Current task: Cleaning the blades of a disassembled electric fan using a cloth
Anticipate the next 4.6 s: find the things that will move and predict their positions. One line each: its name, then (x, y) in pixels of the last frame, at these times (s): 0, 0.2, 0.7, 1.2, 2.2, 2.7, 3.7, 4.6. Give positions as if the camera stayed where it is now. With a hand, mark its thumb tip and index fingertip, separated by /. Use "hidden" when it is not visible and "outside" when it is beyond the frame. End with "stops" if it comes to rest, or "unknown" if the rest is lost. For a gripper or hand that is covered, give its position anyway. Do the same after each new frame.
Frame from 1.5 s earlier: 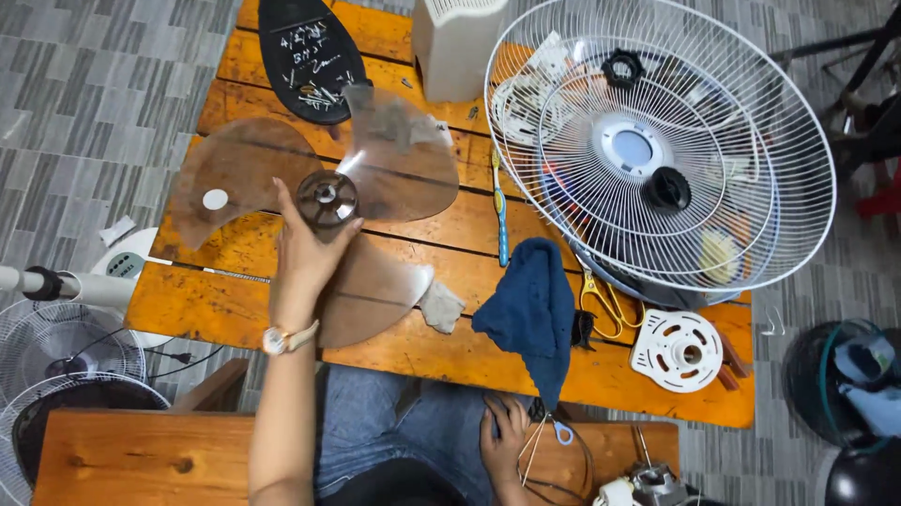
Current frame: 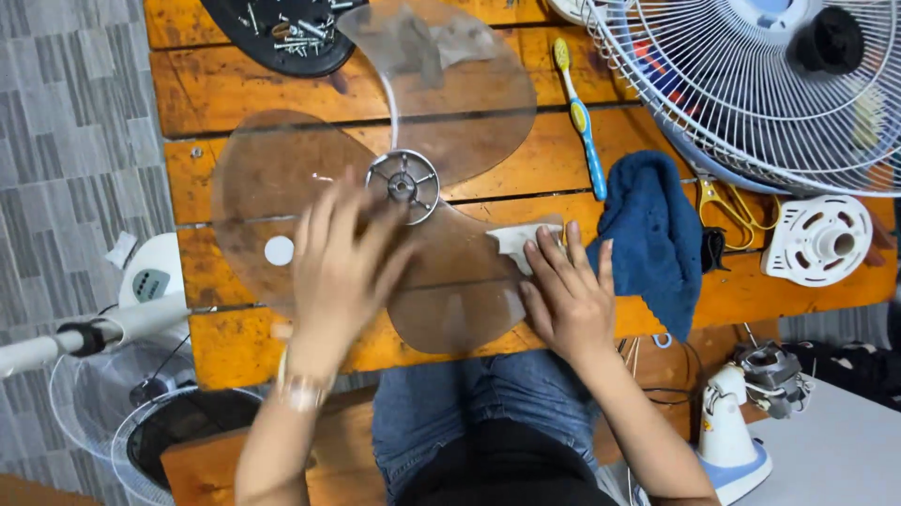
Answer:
small grey-white wiping cloth: (524, 245) (510, 259) (482, 266) (459, 297) (544, 215) (518, 237) (466, 224) (447, 223)
left hand: (414, 247)/(399, 211) (449, 197)/(406, 131) (452, 207)/(407, 136) (453, 204)/(408, 135) (452, 203)/(409, 137) (452, 200)/(409, 137) (444, 199)/(412, 141) (430, 182)/(415, 140)
right hand: (524, 279)/(524, 245) (498, 314)/(511, 258) (479, 326)/(487, 269) (461, 362)/(477, 292) (518, 261)/(544, 207) (441, 287)/(470, 217) (462, 199)/(459, 192) (449, 214)/(450, 208)

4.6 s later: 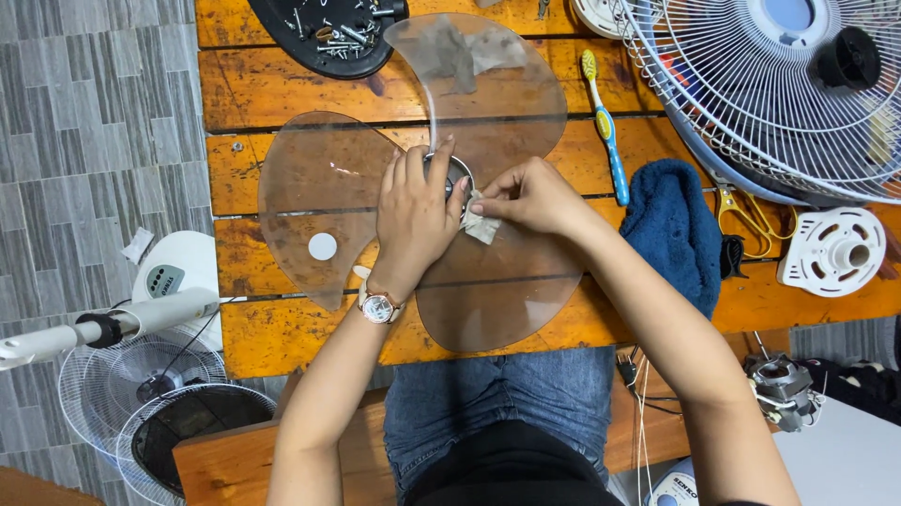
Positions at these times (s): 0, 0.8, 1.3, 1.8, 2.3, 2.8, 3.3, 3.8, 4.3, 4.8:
small grey-white wiping cloth: (479, 221) (511, 237) (552, 240) (648, 199) (560, 238) (473, 223) (440, 252) (456, 326) (487, 283) (515, 277)
right hand: (480, 213)/(480, 207) (517, 236)/(509, 229) (553, 242)/(544, 231) (655, 205)/(650, 199) (575, 250)/(577, 241) (487, 237)/(490, 233) (454, 253)/(455, 246) (482, 319)/(481, 320) (512, 284)/(517, 290) (541, 300)/(541, 317)

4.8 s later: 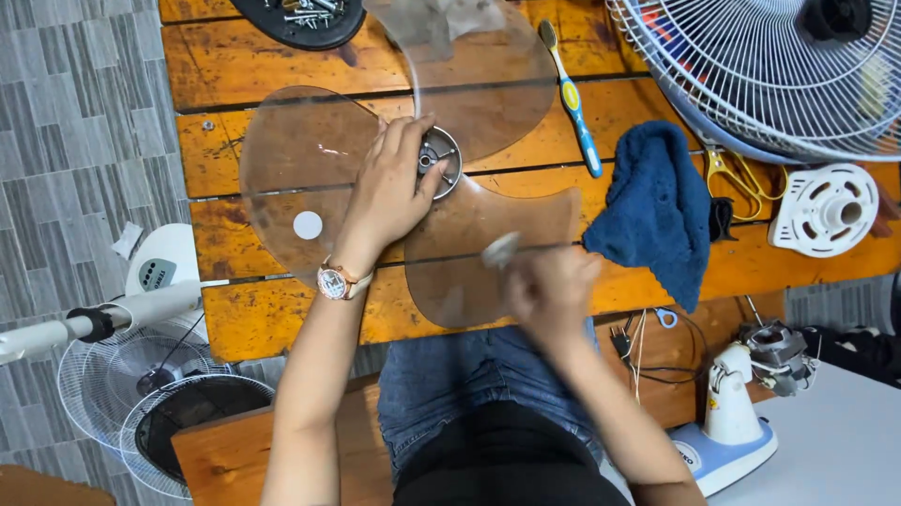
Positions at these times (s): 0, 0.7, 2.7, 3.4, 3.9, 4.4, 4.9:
translucent three-blade fan propeller: (427, 162) (423, 174) (489, 274) (489, 258) (556, 225) (453, 228) (581, 267)
small grey-white wiping cloth: (500, 250) (424, 335) (473, 377) (463, 350) (483, 384) (361, 395) (410, 388)
left hand: (446, 166)/(434, 120) (415, 334)/(418, 332) (478, 364)/(427, 303) (452, 330)/(441, 350) (467, 389)/(459, 394) (358, 392)/(338, 382) (419, 383)/(408, 367)
right hand: (527, 272)/(526, 288) (512, 330)/(511, 319) (598, 374)/(613, 328) (570, 381)/(571, 331) (598, 385)/(608, 325) (658, 304)/(616, 227) (643, 302)/(573, 218)

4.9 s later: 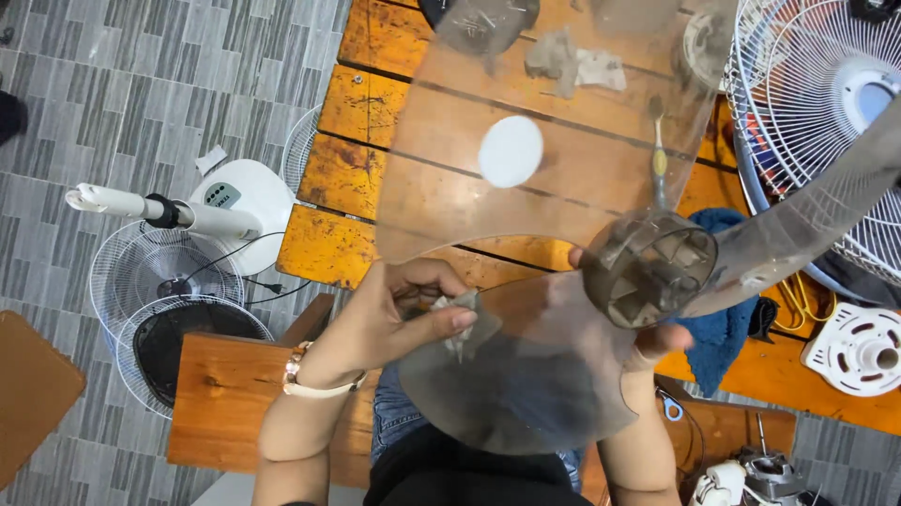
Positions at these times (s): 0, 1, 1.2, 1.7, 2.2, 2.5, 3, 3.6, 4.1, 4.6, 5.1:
translucent three-blade fan propeller: (649, 270) outside (889, 354) (827, 280) (834, 344) (827, 357) (732, 351) (715, 347) (750, 364) (763, 402) (847, 447)
small grey-white wiping cloth: (466, 320) (529, 362) (538, 368) (590, 392) (392, 217) (633, 280) (653, 315) (629, 287) (592, 269) (594, 279) (648, 381)
left hand: (477, 317)/(470, 304) (517, 362)/(494, 367) (529, 373)/(508, 376) (589, 398)/(558, 407) (390, 263)/(385, 243) (587, 342)/(633, 305) (648, 420)/(676, 357) (642, 424)/(640, 317) (610, 403)/(611, 310) (606, 407)/(601, 309) (606, 468)/(635, 408)
right hand: (687, 327)/(644, 241) (811, 411)/(865, 402) (850, 390)/outside (792, 296)/(786, 239) (796, 365)/(799, 300) (758, 369)/(767, 301) (653, 380)/(663, 316) (678, 367)/(655, 295) (702, 381)/(694, 307) (717, 422)/(744, 357) (803, 465)/(839, 386)

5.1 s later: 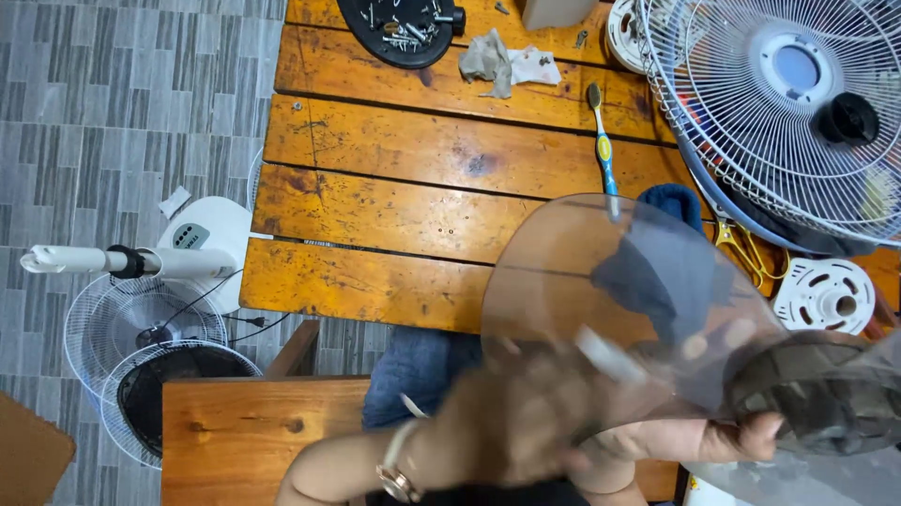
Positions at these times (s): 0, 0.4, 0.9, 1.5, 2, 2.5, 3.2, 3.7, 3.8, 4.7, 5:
translucent three-blade fan propeller: (802, 391) (811, 377) (807, 314) (783, 282) (798, 233) (706, 88) (619, 205) (480, 234) (464, 223) (460, 210) (459, 205)
small grey-white wiping cloth: (608, 356) (615, 408) (492, 325) (468, 352) (452, 315) (434, 275) (421, 303) (403, 302) (436, 289) (497, 345) (585, 271)
left hand: (580, 447)/(599, 384) (588, 478)/(596, 409) (466, 393)/(467, 338) (473, 406)/(461, 374) (490, 372)/(495, 348) (435, 271)/(443, 290) (421, 296)/(418, 293) (409, 313)/(398, 290) (434, 308)/(428, 282) (478, 339)/(488, 320) (436, 283)/(440, 258)
right hand: (765, 414)/(788, 333) (756, 403)/(760, 325) (781, 357)/(791, 288) (778, 331)/(768, 265) (794, 341)/(786, 222) (672, 201)/(667, 166) (603, 232)/(572, 195) (483, 258)/(483, 265) (469, 248)/(486, 262) (512, 328)/(515, 318) (592, 286)/(598, 279)

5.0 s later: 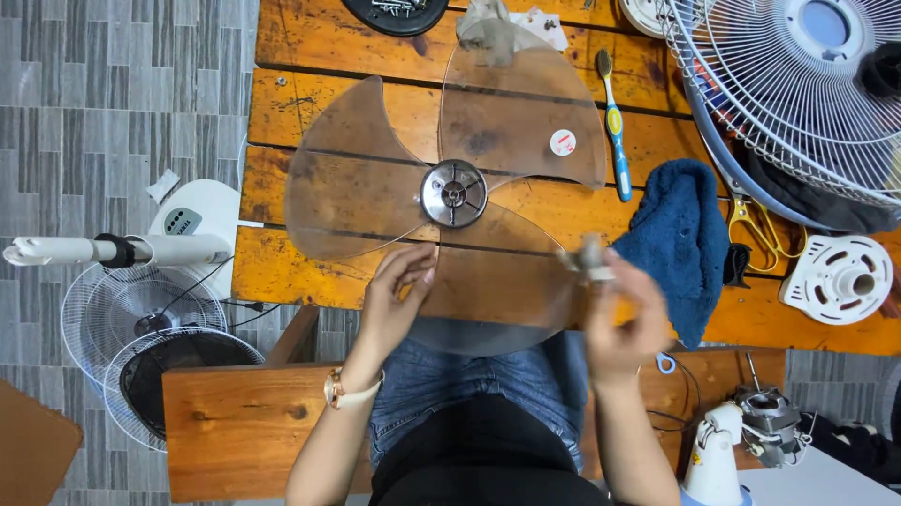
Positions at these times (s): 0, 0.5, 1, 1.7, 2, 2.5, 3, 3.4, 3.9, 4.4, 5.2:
translucent three-blade fan propeller: (453, 194) (478, 208) (461, 215) (467, 210) (469, 210) (469, 206) stops
small grey-white wiping cloth: (588, 261) (539, 265) (491, 281) (485, 257) (509, 225) (477, 268) (523, 224) (516, 224) (479, 258) (481, 295) (572, 263)
left hand: (431, 274)/(435, 249) (473, 263)/(444, 208) (461, 243)/(448, 225) (476, 237)/(451, 219) (485, 224)/(460, 211) (479, 216)/(466, 211) (490, 224)/(470, 220) (487, 238)/(463, 227) (480, 224)/(452, 213) (478, 220)/(459, 212) (485, 221)/(446, 208)
right hand: (595, 277)/(602, 270) (513, 298)/(521, 272) (473, 312)/(493, 268) (467, 291)/(486, 249) (469, 283)/(490, 232) (441, 322)/(464, 264) (488, 268)/(510, 229) (483, 268)/(496, 232) (445, 308)/(460, 254) (454, 336)/(489, 267) (529, 318)/(575, 259)

